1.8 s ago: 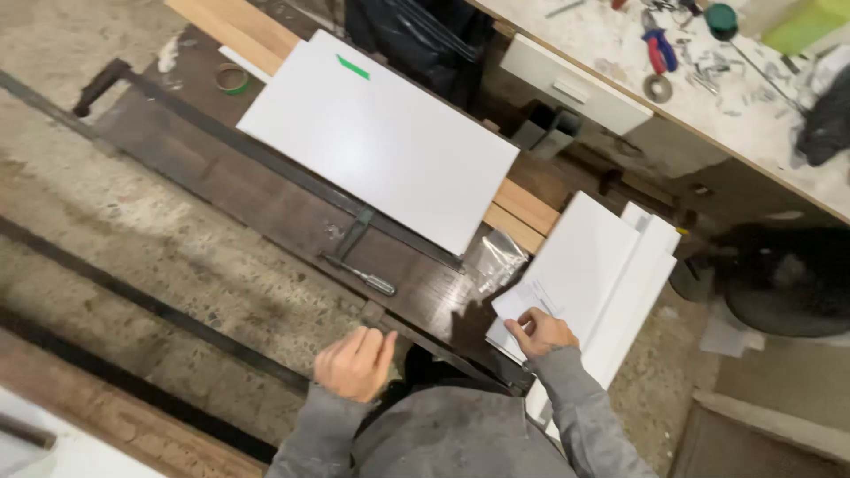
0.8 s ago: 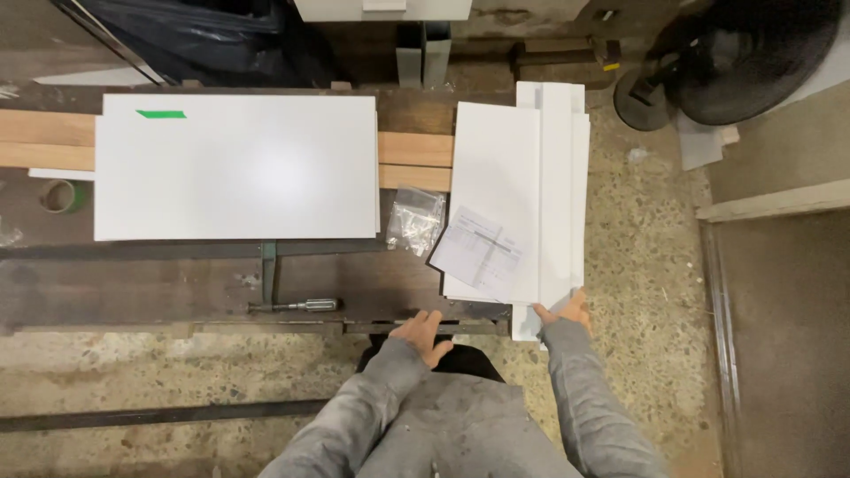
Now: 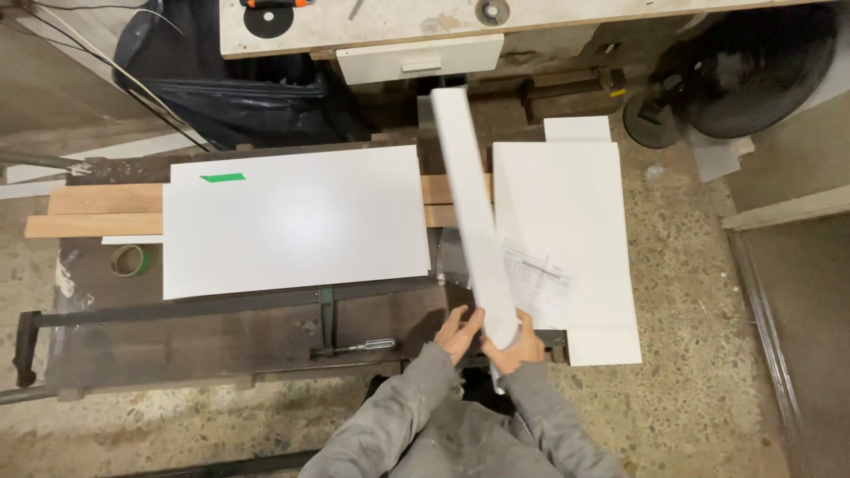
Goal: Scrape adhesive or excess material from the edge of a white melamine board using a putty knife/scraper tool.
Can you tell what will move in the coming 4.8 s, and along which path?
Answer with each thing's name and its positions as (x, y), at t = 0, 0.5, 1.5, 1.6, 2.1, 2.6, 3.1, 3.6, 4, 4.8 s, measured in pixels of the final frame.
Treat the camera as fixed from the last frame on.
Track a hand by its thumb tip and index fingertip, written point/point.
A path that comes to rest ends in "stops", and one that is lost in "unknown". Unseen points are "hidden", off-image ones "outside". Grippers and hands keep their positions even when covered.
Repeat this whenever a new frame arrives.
white melamine board: (560, 232) (560, 232) (560, 232) (560, 232) (560, 232) (559, 231) (557, 258) (640, 244) (664, 196) outside
narrow white melamine strip: (474, 219) (371, 250) (340, 225) (351, 246) stops
printed paper sheet: (535, 281) (535, 281) (444, 290) (449, 298) (352, 258) (298, 237) stops
left hand: (481, 311)/(465, 307) (390, 305)/(394, 310) (387, 272)/(387, 276) (400, 275)/(392, 281) (347, 268)/(353, 272) (495, 297)/(474, 299) (497, 321)/(479, 333) (514, 270)/(536, 245) (544, 207)/(538, 193) outside
right hand: (482, 338)/(515, 309) (437, 327)/(467, 296) (476, 321)/(472, 311) (481, 328)/(479, 313) (561, 288)/(583, 267) (589, 307)/(619, 297) (622, 310)/(634, 315) (802, 282)/(730, 261) (743, 196)/(746, 184) (11, 319)/(29, 295)

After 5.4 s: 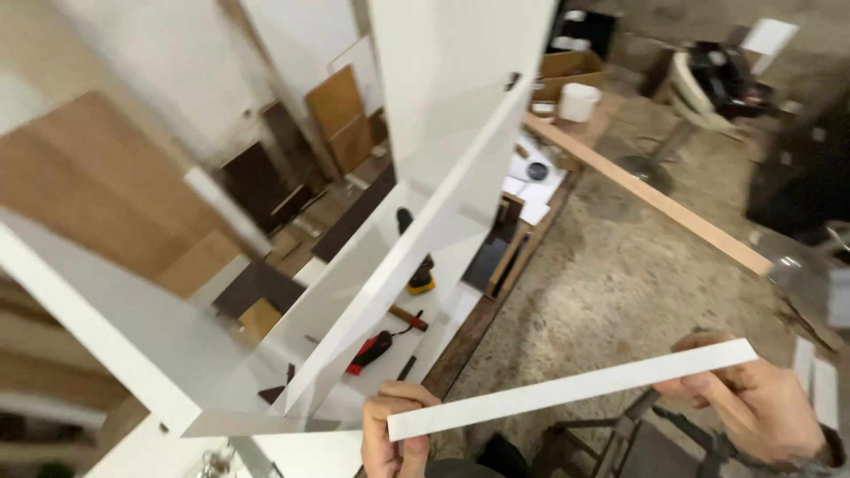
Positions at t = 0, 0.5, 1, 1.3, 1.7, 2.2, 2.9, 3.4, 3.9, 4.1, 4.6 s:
white melamine board: (574, 390) (508, 299) (467, 298) (457, 312) (437, 333) (416, 348) (413, 339) (420, 332) (415, 336) stops
left hand: (416, 414)/(413, 412) (400, 444)/(385, 431) (368, 391)/(355, 392) (370, 393)/(360, 396) (362, 407)/(346, 415) (348, 415)/(319, 438) (351, 410)/(337, 406) (355, 405)/(344, 423) (354, 410)/(339, 421) stops
right hand: (689, 372)/(672, 359) (586, 219)/(570, 221) (497, 194)/(490, 196) (484, 211)/(480, 213) (463, 240)/(461, 240) (445, 253)/(441, 253) (443, 267)/(448, 258) (448, 262)/(450, 256) stops

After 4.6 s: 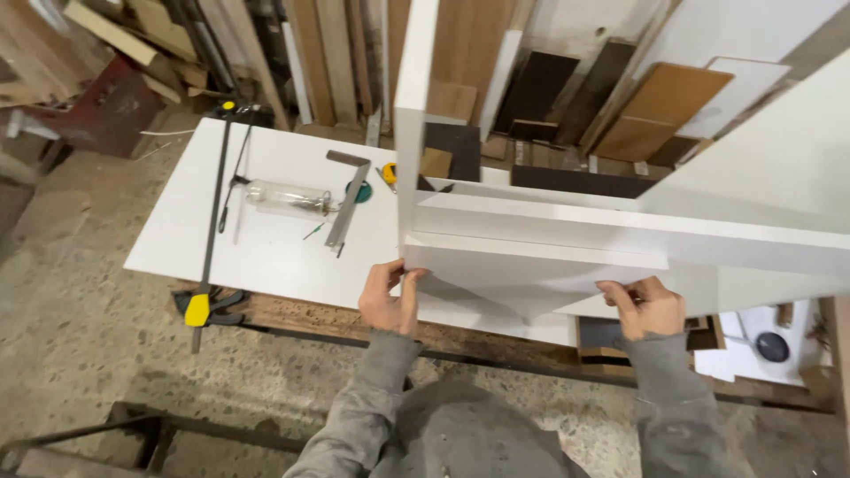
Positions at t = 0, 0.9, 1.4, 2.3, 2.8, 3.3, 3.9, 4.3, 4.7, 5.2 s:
white melamine board: (525, 275) (504, 272) (507, 269) (537, 275) (535, 267) (519, 260) (531, 257) (529, 256) (537, 257) (527, 253)
left hand: (416, 269)/(404, 263) (416, 267)/(404, 262) (414, 267)/(400, 263) (422, 265)/(408, 257) (422, 261)/(405, 256) (419, 261)/(401, 255) (423, 263)/(405, 257) (424, 265)/(403, 258) (422, 264)/(404, 258) (423, 254)/(395, 234)
right hand: (604, 284)/(615, 283) (663, 359)/(672, 350) (652, 343)/(656, 330) (644, 325)/(648, 308) (640, 315)/(649, 302) (465, 304)/(513, 257) (407, 298)/(455, 290) (397, 308)/(443, 287) (429, 304)/(463, 284) (460, 299)/(494, 269)

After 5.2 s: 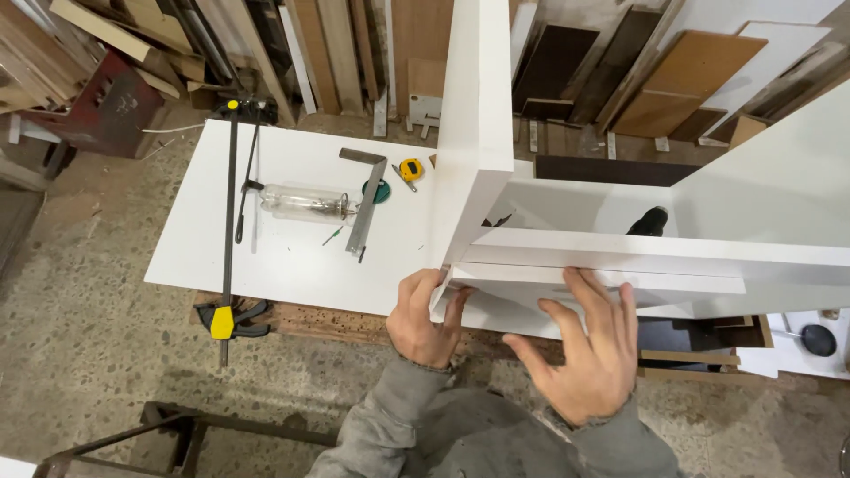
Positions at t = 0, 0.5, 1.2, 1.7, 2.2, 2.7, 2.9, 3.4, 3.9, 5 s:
white melamine board: (584, 287) (591, 286) (585, 290) (585, 290) (581, 295) (608, 341) (573, 374) (160, 386) outside outside
left hand: (465, 286)/(437, 268) (462, 282)/(450, 261) (468, 283)/(457, 269) (469, 279)/(455, 270) (477, 286)/(457, 275) (493, 346)/(469, 319) (431, 379)/(413, 364) outside outside outside
right hand: (509, 336)/(546, 304) (512, 326)/(538, 309) (563, 334)/(585, 316) (602, 341)/(640, 326) (683, 333)/(710, 292) (690, 340)/(670, 336) (658, 352)/(656, 360) (361, 350)/(343, 337) (242, 315)/(262, 306) (242, 224)/(266, 240)

